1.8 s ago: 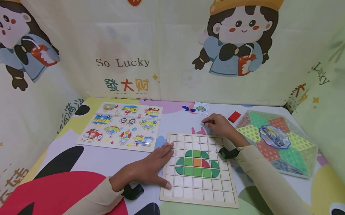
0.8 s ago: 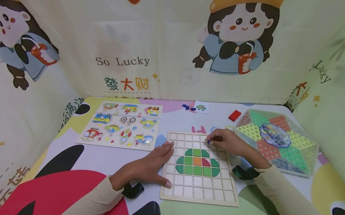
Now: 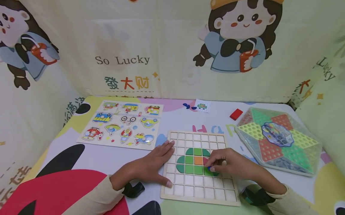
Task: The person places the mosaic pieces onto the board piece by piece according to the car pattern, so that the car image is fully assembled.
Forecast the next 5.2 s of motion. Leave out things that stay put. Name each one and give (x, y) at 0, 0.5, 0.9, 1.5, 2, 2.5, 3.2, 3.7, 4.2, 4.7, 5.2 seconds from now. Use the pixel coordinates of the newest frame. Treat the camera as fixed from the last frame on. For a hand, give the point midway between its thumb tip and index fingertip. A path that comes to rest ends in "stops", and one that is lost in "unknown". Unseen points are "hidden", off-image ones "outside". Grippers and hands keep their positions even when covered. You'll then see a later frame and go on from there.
blue semicircle mosaic piece: (209, 169) (206, 180) (207, 183) stops
right hand: (209, 170) (205, 183) (206, 187) (206, 185) (208, 161) (210, 133) (202, 109) (199, 107) (194, 108) (193, 108) (197, 108)

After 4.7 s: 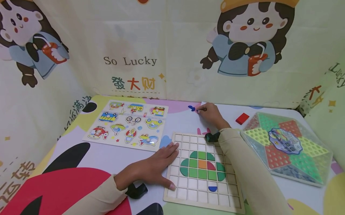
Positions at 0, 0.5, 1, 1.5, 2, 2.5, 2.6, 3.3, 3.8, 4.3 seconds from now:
blue semicircle mosaic piece: (199, 111) (201, 111) (201, 113) (202, 119) (205, 132) (207, 148) (207, 152) (212, 175) (211, 185) (212, 186)
right hand: (199, 111) (202, 110) (202, 113) (203, 120) (205, 132) (207, 148) (207, 152) (212, 177) (211, 188) (210, 188)

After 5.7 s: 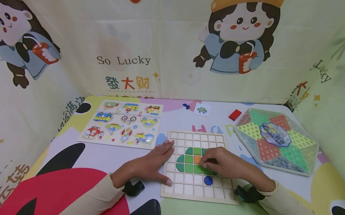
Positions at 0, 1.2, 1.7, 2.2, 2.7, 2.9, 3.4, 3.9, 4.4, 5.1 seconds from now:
right hand: (202, 169) (197, 128) (192, 116) (189, 109) (187, 106) (187, 107) (187, 108) (188, 110) (189, 110) (190, 114)

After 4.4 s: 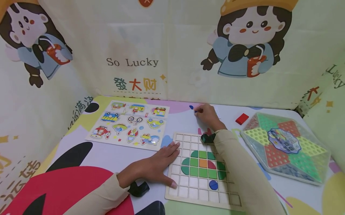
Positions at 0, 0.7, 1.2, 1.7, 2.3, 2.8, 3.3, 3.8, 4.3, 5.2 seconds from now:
blue semicircle mosaic piece: (196, 112) (196, 116) (192, 126) (183, 141) (188, 160) (193, 177) (192, 182) (190, 183) (191, 183) (193, 184)
right hand: (195, 113) (196, 117) (191, 126) (182, 142) (187, 162) (191, 180) (191, 185) (190, 186) (191, 186) (193, 158)

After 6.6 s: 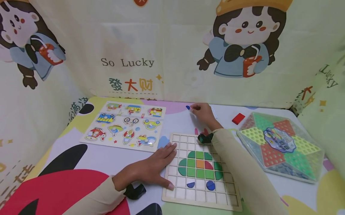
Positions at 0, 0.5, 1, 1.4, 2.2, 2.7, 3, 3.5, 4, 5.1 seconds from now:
blue semicircle mosaic piece: (188, 107) (187, 107) (188, 106) (187, 109) (187, 114) (184, 120) (185, 128) (186, 145) (186, 167) (190, 181)
right hand: (191, 109) (188, 106) (187, 107) (186, 109) (187, 114) (184, 121) (185, 128) (185, 145) (186, 169) (187, 183)

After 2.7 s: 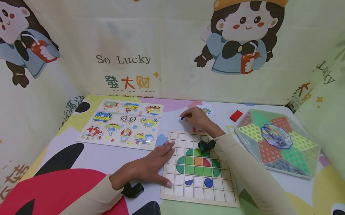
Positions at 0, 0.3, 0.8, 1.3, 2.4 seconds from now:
blue semicircle mosaic piece: (182, 118) (183, 126) (184, 143) (184, 165) (188, 179)
right hand: (182, 119) (183, 126) (183, 143) (184, 167) (185, 181)

